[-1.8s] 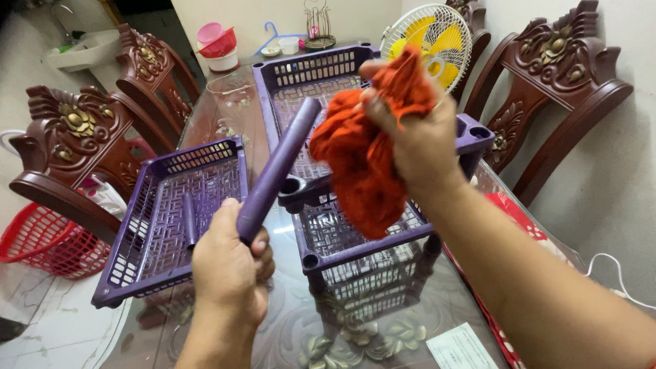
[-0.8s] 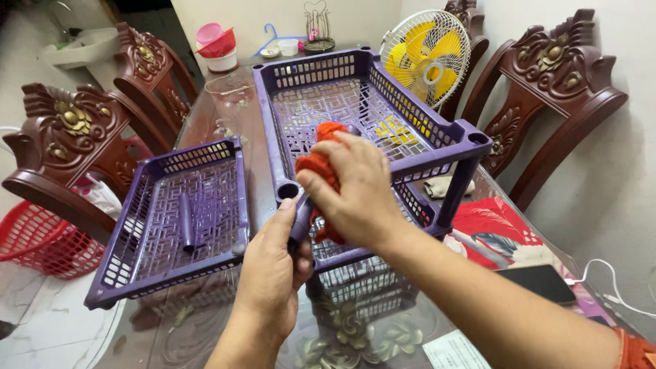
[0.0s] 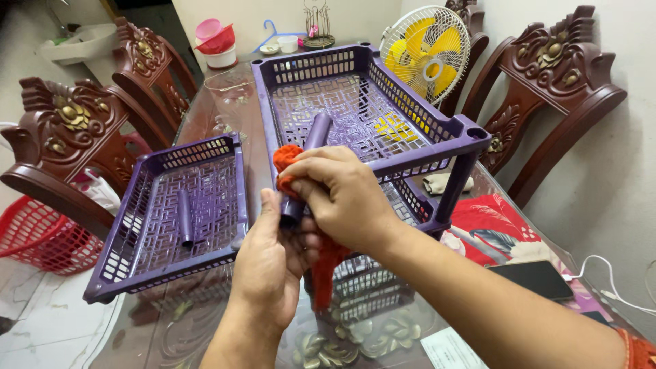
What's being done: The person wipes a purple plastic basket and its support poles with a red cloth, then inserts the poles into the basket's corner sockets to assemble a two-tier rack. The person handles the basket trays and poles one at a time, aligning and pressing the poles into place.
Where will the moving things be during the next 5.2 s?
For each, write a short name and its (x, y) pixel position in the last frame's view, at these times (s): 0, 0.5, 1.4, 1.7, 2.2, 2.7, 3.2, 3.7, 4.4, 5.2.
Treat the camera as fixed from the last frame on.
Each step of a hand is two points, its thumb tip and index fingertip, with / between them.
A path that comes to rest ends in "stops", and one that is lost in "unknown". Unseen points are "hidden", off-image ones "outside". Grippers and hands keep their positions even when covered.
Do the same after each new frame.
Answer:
purple plastic pole: (306, 169) (317, 176) (311, 186) (305, 177) (309, 185) (309, 189) (312, 182) (307, 182) (314, 189) (309, 179)
red cloth: (313, 215) (339, 222) (338, 199) (298, 230) (342, 203) (330, 229) (309, 268) (273, 203) (267, 216) (320, 252)
left hand: (264, 193)/(300, 201) (284, 204)/(298, 189) (284, 218)/(262, 193) (286, 232)/(249, 195) (287, 226)/(252, 199) (285, 239)/(227, 198) (289, 244)/(223, 201) (288, 244)/(286, 223) (263, 235)/(278, 243) (258, 213)/(279, 219)
right hand: (297, 185)/(287, 176) (311, 168)/(304, 163) (318, 160)/(310, 156) (279, 216)/(259, 198) (319, 163)/(306, 154) (319, 173)/(300, 164) (287, 236)/(264, 223) (293, 227)/(277, 216) (282, 248)/(262, 235) (309, 183)/(288, 174)

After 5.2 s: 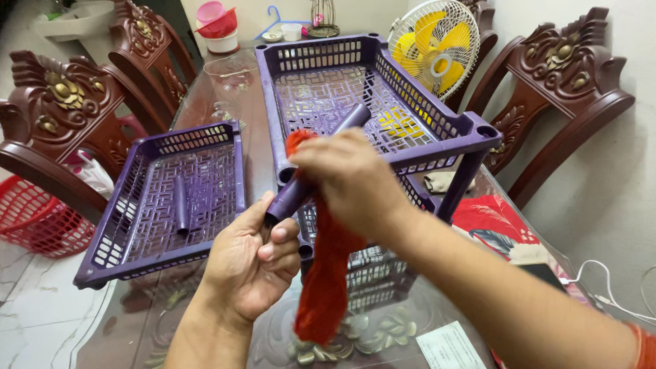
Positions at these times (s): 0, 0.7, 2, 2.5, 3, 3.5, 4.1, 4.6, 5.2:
purple plastic pole: (317, 165) (320, 168) (315, 166) (311, 177) (316, 173) (299, 177) (298, 179) (296, 180) (299, 188)
red cloth: (326, 241) (335, 220) (306, 251) (279, 174) (351, 192) (329, 201) (323, 238) (267, 220) (361, 154)
left hand: (263, 197)/(284, 205) (273, 201)/(295, 196) (292, 224)/(185, 180) (294, 222)/(195, 177) (290, 220)/(287, 199) (262, 210)/(286, 217) (261, 210)/(281, 221) (246, 226)/(264, 234) (244, 228)/(273, 223)
right hand: (318, 170)/(297, 159) (328, 153)/(313, 142) (292, 246)/(263, 243) (302, 211)/(276, 200) (333, 142)/(317, 126) (318, 137)/(312, 116) (305, 166)/(292, 151) (282, 236)/(259, 221) (355, 117)/(353, 94)

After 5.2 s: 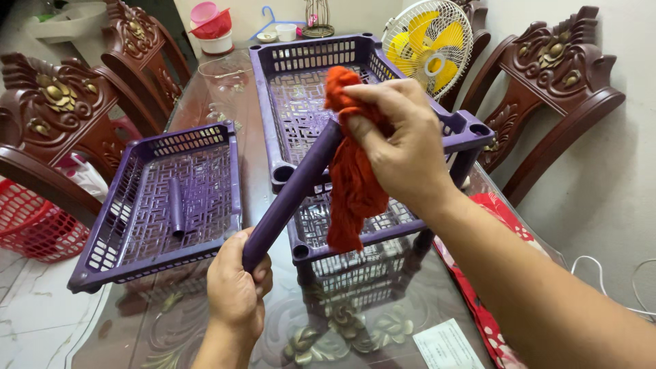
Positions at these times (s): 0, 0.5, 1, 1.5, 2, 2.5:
purple plastic pole: (294, 193) (307, 191) (302, 151) (304, 163) (315, 169) (331, 163)
red cloth: (354, 159) (351, 183) (360, 154) (369, 166) (379, 183) (388, 170)
left hand: (239, 234)/(269, 229) (287, 235)/(282, 236) (284, 205)/(287, 182) (296, 203)/(284, 172) (307, 210)/(286, 176) (321, 209)/(301, 173)
right hand: (347, 122)/(345, 99) (326, 151)/(322, 136) (404, 42)/(370, 53) (367, 79)/(345, 79) (372, 100)/(357, 101) (427, 49)/(388, 80)

